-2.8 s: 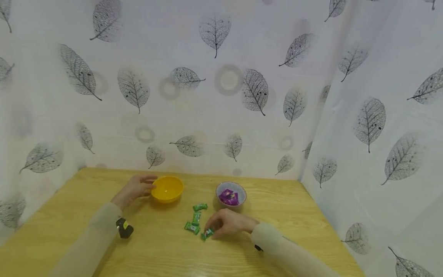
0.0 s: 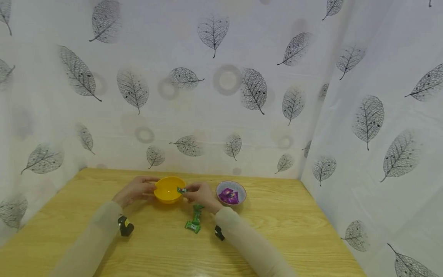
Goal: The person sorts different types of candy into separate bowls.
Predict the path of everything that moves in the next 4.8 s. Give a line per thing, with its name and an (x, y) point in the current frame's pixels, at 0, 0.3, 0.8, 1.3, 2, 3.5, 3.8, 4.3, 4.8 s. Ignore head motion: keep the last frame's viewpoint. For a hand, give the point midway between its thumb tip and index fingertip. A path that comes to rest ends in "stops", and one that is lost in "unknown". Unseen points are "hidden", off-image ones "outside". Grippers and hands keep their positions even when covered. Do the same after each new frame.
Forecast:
green wrapped candy: (182, 190) (179, 189) (167, 195) stops
green wrapped candy: (193, 227) (193, 227) (193, 227) (193, 227) (193, 227) (195, 225) (195, 224) (192, 218) (189, 210)
right hand: (182, 193) (179, 192) (177, 188) (185, 195) (191, 211) (197, 225) (197, 225) (196, 220) (192, 212)

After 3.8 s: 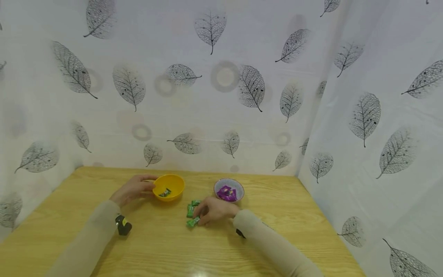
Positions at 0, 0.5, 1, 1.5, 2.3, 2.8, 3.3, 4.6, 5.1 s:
green wrapped candy: (193, 222) (190, 216) (187, 207) (181, 197) (175, 187) (169, 194) stops
right hand: (196, 223) (194, 217) (190, 210) (184, 198) (178, 190) (175, 188) (178, 190) (191, 209) (188, 214)

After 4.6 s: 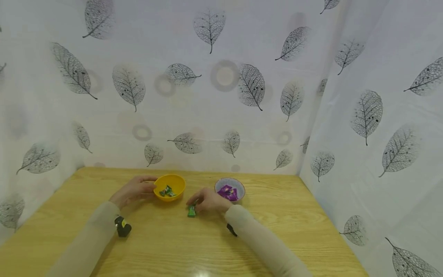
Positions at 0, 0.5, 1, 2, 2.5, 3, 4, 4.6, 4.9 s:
green wrapped candy: (192, 211) (190, 211) (190, 215) (186, 201) (183, 196) (179, 187) (175, 183) (173, 191) (173, 191)
right hand: (191, 209) (189, 213) (189, 216) (186, 203) (183, 197) (179, 188) (175, 183) (180, 186) (185, 191)

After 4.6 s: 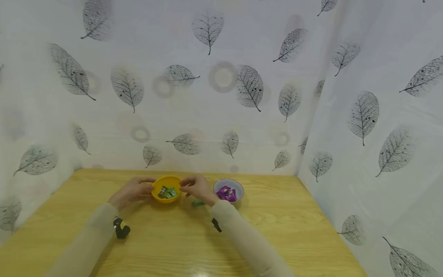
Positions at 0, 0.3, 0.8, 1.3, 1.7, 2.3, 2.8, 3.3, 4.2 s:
green wrapped candy: (198, 203) (198, 203) (198, 203) (197, 204) (197, 209) (194, 208) (191, 206) (187, 199) (180, 192)
right hand: (179, 187) (184, 192) (194, 201) (194, 205) (196, 212) (192, 213) (188, 210) (185, 203) (178, 197)

